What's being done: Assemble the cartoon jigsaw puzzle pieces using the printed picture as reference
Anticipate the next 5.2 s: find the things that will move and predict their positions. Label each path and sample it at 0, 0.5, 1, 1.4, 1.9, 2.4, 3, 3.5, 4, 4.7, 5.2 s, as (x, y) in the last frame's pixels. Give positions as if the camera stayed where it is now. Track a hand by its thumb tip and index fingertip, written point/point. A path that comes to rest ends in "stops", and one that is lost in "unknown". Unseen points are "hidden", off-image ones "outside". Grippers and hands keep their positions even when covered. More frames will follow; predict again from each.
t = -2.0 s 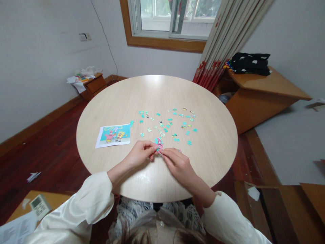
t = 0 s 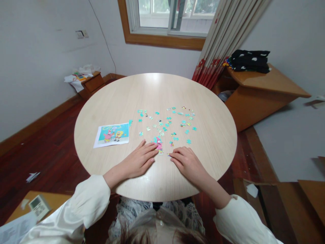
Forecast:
yellow and white puzzle piece: (169, 155) (161, 162) (156, 160) (156, 161) (156, 158) (156, 156) (158, 152) (157, 152) (158, 152) (160, 152) (160, 152)
left hand: (154, 160)/(161, 153) (155, 158)/(155, 160) (153, 159)/(155, 159) (152, 160)/(155, 161) (154, 156)/(154, 158) (156, 156)/(155, 155) (147, 154)/(158, 147) (148, 155)/(158, 147) (149, 155)/(159, 149) (157, 152)/(158, 151) (154, 162)/(161, 154)
right hand: (171, 157)/(168, 157) (165, 166)/(162, 166) (158, 163)/(156, 163) (158, 163)/(157, 163) (157, 161)/(157, 162) (159, 160)/(156, 159) (159, 154)/(158, 155) (160, 153)/(157, 156) (159, 155)/(156, 156) (167, 153)/(161, 150) (179, 150)/(172, 146)

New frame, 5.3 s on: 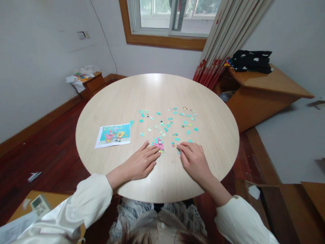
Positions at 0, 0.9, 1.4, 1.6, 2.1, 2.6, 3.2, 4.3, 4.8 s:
teal and orange puzzle piece: (173, 144) (173, 144) (172, 145) (171, 145) (160, 147) (159, 150) (151, 146) (173, 146) (174, 147)
left hand: (156, 163)/(163, 155) (155, 158)/(161, 150) (148, 153)/(155, 147) (150, 151)/(156, 148) (163, 153)/(163, 146) (163, 154)/(163, 149) (153, 151)/(153, 144) (139, 136)/(140, 134) (141, 136)/(143, 136)
right hand: (182, 151)/(175, 147) (174, 147)/(172, 145) (173, 147)/(173, 146) (172, 148)/(172, 148) (159, 149)/(161, 147) (158, 150)/(160, 148) (169, 147)/(168, 146) (175, 146)/(177, 151) (177, 146)/(179, 150)

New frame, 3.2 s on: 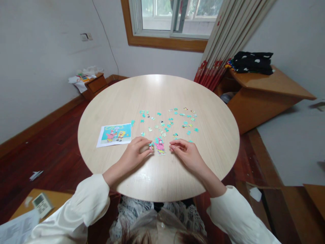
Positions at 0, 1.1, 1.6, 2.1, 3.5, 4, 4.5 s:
yellow and white puzzle piece: (162, 152) (162, 152) (162, 152) (162, 152) (162, 152) (163, 151) (161, 145)
teal and orange puzzle piece: (151, 146) (173, 146) stops
left hand: (153, 150)/(154, 144) (140, 135)/(141, 134) (142, 136)/(144, 136) (145, 137)/(146, 137) (161, 163)/(164, 147) (163, 162)/(164, 146) (158, 150)/(161, 137)
right hand: (169, 146)/(168, 146) (175, 146)/(177, 151) (177, 146)/(179, 150) (190, 132)/(192, 136) (177, 142)/(172, 137) (171, 142)/(161, 136) (170, 135)/(162, 129)

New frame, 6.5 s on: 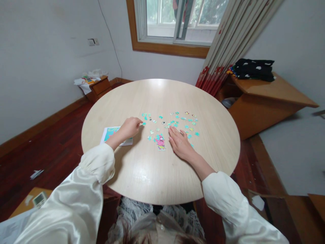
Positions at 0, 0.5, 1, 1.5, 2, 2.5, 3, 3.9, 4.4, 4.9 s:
blue and white patterned puzzle piece: (180, 155) (180, 155) (180, 155) (180, 155) (181, 153) (163, 149) (157, 149) stops
left hand: (136, 125)/(142, 125) (133, 134)/(132, 125) (129, 134)/(130, 126) (131, 133)/(134, 130) (147, 143)/(152, 142) (161, 152)/(161, 151) (157, 150)/(159, 147) (156, 150)/(156, 148) stops
right hand: (170, 138)/(166, 129) (187, 133)/(183, 125) (179, 144)/(179, 131) (179, 156)/(179, 153) (180, 154)/(180, 153) (165, 148)/(164, 148) (158, 147)/(158, 148) (164, 143)/(159, 144) (163, 145)/(158, 146) (163, 146)/(158, 146)

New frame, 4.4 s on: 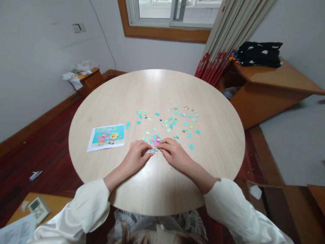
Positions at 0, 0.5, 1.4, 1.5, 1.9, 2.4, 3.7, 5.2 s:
blue and white patterned puzzle piece: (152, 151) (152, 151) (161, 144) (166, 142) stops
left hand: (153, 153)/(153, 150) (153, 152)/(153, 150) (155, 148)/(158, 145) (150, 151)/(156, 149) (149, 160)/(158, 153) (145, 152)/(153, 147) (135, 113)/(140, 110) (143, 132)/(143, 133)
right hand: (160, 148)/(155, 149) (160, 149)/(154, 149) (163, 142)/(160, 142) (167, 140)/(164, 141) (169, 140)/(165, 142) (169, 140)/(165, 141) (169, 140)/(166, 142) (196, 142)/(191, 143)

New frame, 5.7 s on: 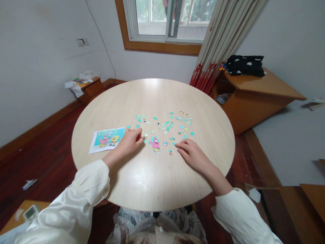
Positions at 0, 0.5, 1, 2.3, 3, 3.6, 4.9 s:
left hand: (141, 138)/(139, 140) (140, 140)/(138, 141) (141, 140)/(138, 142) (140, 139)/(139, 141) (140, 137)/(141, 140) (134, 137)/(133, 138) (131, 134)/(132, 135)
right hand: (178, 148)/(174, 147) (196, 138)/(192, 134) (192, 136)/(190, 134) (179, 121)/(176, 117) (174, 117)/(173, 116) (160, 122)/(156, 119) (145, 121)/(147, 121)

